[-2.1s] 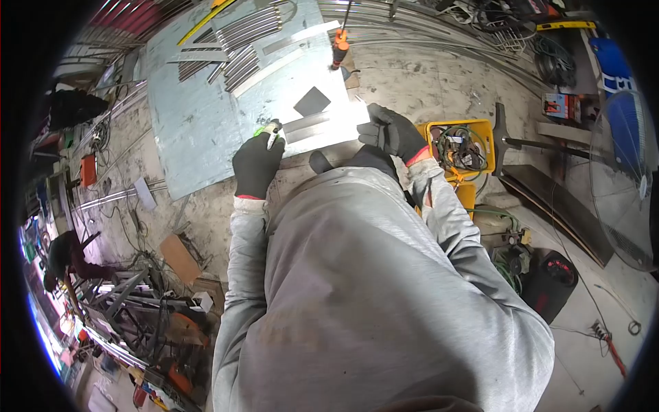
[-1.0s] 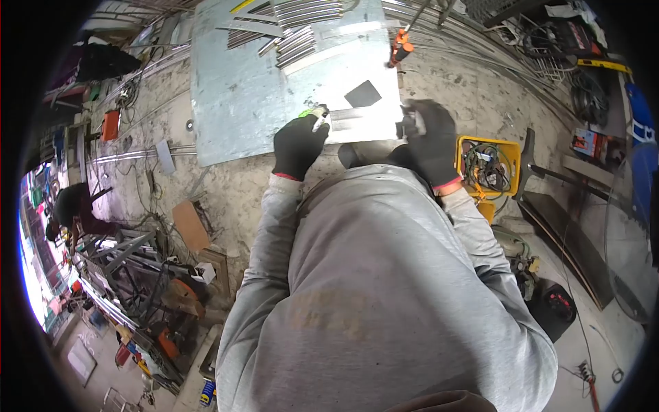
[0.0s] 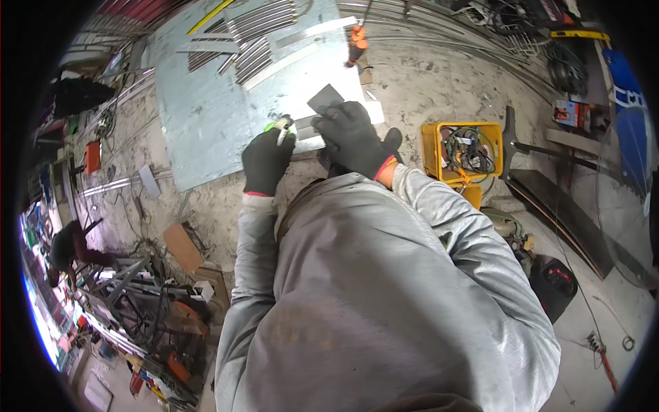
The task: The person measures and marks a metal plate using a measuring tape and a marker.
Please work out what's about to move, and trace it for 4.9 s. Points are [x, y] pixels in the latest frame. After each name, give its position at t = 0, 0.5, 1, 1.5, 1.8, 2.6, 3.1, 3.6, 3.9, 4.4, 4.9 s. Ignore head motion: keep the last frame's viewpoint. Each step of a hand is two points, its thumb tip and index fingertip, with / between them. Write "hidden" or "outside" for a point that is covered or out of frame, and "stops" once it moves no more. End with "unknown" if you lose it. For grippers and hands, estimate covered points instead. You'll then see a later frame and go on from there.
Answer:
white marker pen with red label: [282, 134] [233, 150] [257, 139] [266, 136] [272, 133] [272, 130] [274, 131] [272, 131] [246, 134] [250, 130] [265, 126]
left hand: [289, 137]/[286, 124] [241, 130]/[259, 126] [272, 130]/[275, 115] [287, 133]/[286, 127] [289, 129]/[289, 125] [291, 130]/[290, 133] [291, 129]/[291, 127] [290, 129]/[290, 128] [267, 126]/[275, 121] [267, 118]/[279, 114] [290, 115]/[294, 109]
right hand: [329, 137]/[317, 123] [325, 138]/[318, 123] [325, 138]/[318, 123] [325, 138]/[318, 123] [325, 139]/[320, 123] [324, 136]/[317, 123] [325, 137]/[318, 123] [326, 138]/[318, 123] [326, 138]/[318, 122] [341, 157]/[323, 128] [343, 154]/[338, 125]

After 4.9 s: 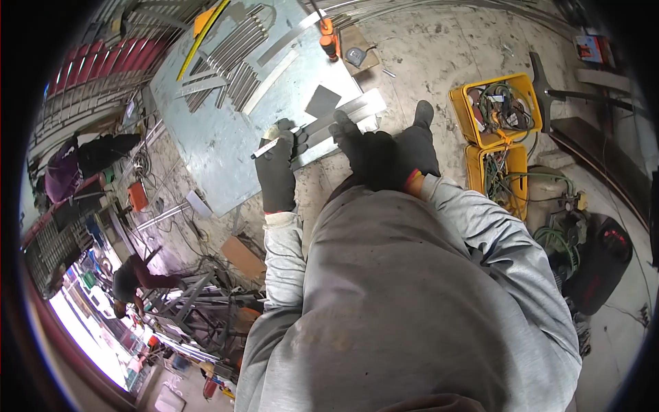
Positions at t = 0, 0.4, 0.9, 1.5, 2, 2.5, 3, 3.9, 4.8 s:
white marker pen with red label: [267, 148] [341, 111] [341, 110] [343, 109] [344, 110] [343, 110] [267, 133] [266, 158] [263, 155]
shiny flat metal strip: [344, 111] [344, 111] [344, 111] [344, 111] [344, 111] [344, 111] [344, 111] [355, 94] [331, 18]
left hand: [286, 132]/[291, 122] [359, 107]/[355, 96] [359, 108]/[356, 100] [361, 109]/[356, 100] [360, 110]/[356, 100] [359, 109]/[357, 101] [282, 117]/[285, 107] [259, 148]/[247, 140] [257, 144]/[242, 138]
right hand: [354, 152]/[340, 125] [357, 151]/[345, 123] [356, 153]/[343, 126] [359, 156]/[346, 130] [360, 160]/[346, 134] [357, 160]/[344, 136] [350, 155]/[337, 132] [365, 77]/[364, 81] outside

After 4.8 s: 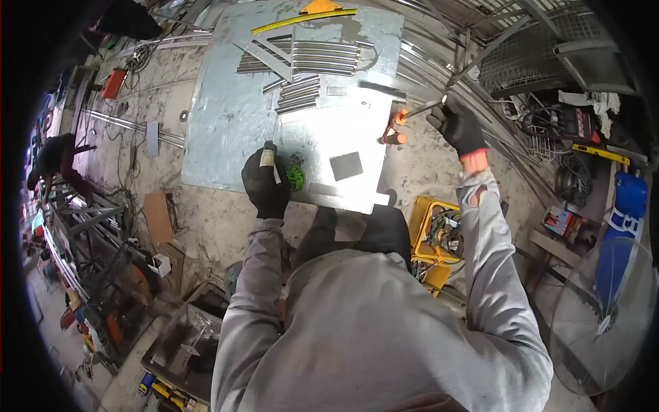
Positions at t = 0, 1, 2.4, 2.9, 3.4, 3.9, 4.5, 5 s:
white marker pen with red label: [276, 172] [276, 173] [318, 195] [267, 173] [310, 175] [306, 165] [259, 103] [259, 103]
shiny flat metal strip: [396, 95] [365, 94] stops
shiny flat metal strip: [348, 194] [348, 194] [337, 202] [325, 199] [340, 195] [332, 190] [354, 191] [440, 119]
left hand: [277, 158]/[271, 144] [271, 158]/[267, 146] [325, 193]/[327, 180] [281, 174]/[299, 169] [324, 183]/[340, 184] [317, 182]/[324, 185] [261, 123]/[249, 115] [267, 127]/[253, 116]
right hand: [448, 101]/[442, 98] [419, 105]/[413, 102] [361, 208]/[359, 196] [364, 196]/[354, 189] [351, 222]/[355, 200] [348, 212]/[340, 210] [395, 201]/[387, 205] [481, 127]/[474, 130]

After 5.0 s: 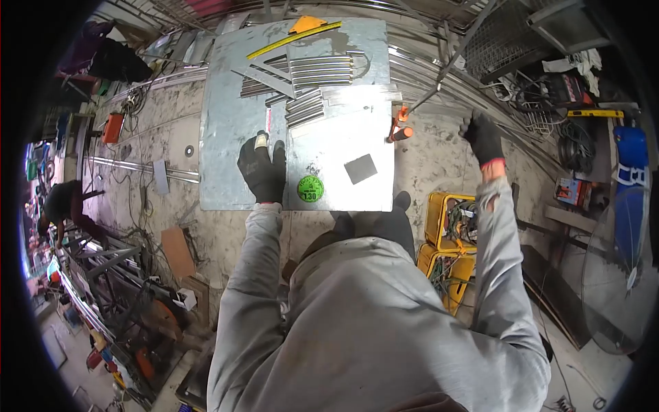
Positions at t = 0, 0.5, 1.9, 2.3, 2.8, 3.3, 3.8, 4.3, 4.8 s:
shiny flat metal strip: [438, 111] [377, 84] hidden hidden hidden hidden hidden hidden hidden
dark square piece of sandpaper: [360, 169] [360, 169] [371, 178] [375, 201] [379, 228] [401, 221] [397, 225] [381, 216] [370, 208]
left hand: [279, 144]/[264, 135] [280, 143]/[265, 135] [366, 170]/[369, 167] [382, 198]/[377, 190] [367, 231]/[369, 227] [385, 234]/[390, 241] [382, 233]/[371, 227] [365, 224]/[362, 222] [350, 222]/[356, 231]
right hand: [477, 110]/[471, 115] [407, 73]/[404, 79] [414, 194]/[408, 185] [398, 205]/[390, 202] [391, 237]/[384, 231] [411, 230]/[405, 227] [406, 233]/[400, 229] [396, 240]/[392, 219] [387, 211]/[372, 201]

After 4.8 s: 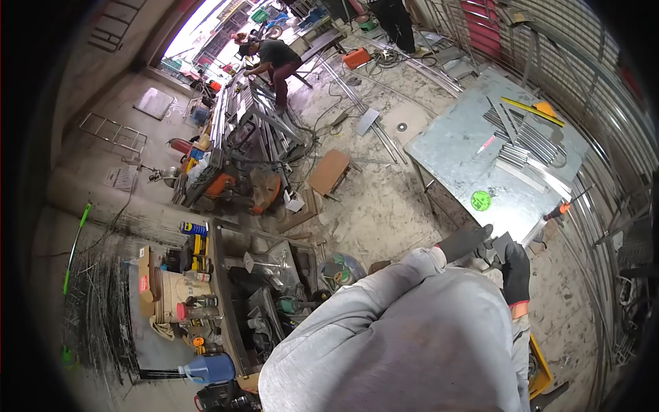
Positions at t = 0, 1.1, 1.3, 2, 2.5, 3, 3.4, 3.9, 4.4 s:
dark square piece of sandpaper: [502, 246] [513, 257] [515, 261] [511, 260] [530, 240] [511, 257] [538, 232] [524, 243] [508, 259]
left hand: [492, 230]/[486, 245] [487, 164]/[490, 173] [504, 232]/[489, 233] [512, 255]/[499, 251] [533, 232]/[521, 229] [513, 252]/[501, 249] [538, 229]/[525, 225] [529, 237]/[516, 234] [511, 254]/[498, 251]
right hand: [513, 253]/[508, 242] [520, 262]/[515, 257] [522, 262]/[517, 262] [517, 260]/[513, 260] [535, 238]/[530, 244] [517, 257]/[514, 266] [541, 231]/[537, 239] [530, 241]/[527, 246] [514, 257]/[512, 268]

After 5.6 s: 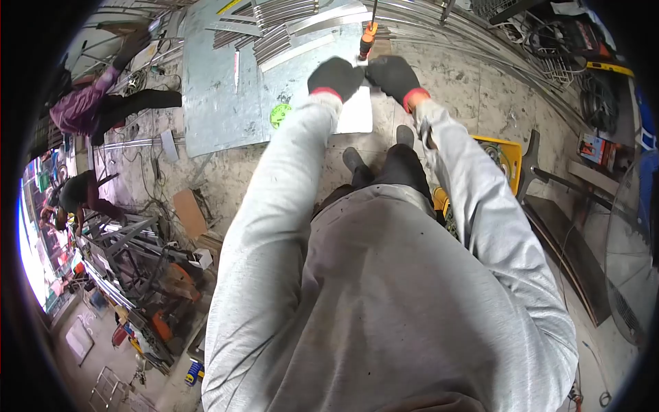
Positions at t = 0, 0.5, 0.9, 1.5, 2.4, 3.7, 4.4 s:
dark square piece of sandpaper: [366, 75] [383, 143] [374, 148] [400, 148] [381, 124] [366, 89] [370, 111]
left hand: [361, 72]/[346, 82] [338, 138]/[335, 141] [361, 145]/[365, 143] [391, 160]/[387, 153] [348, 129]/[346, 141] [359, 86]/[350, 90] [358, 103]/[350, 108]
right hand: [365, 73]/[369, 79] [382, 135]/[386, 141] [379, 140]/[374, 145] [418, 132]/[391, 156] [385, 123]/[377, 112] [369, 89]/[372, 92] [367, 107]/[375, 112]

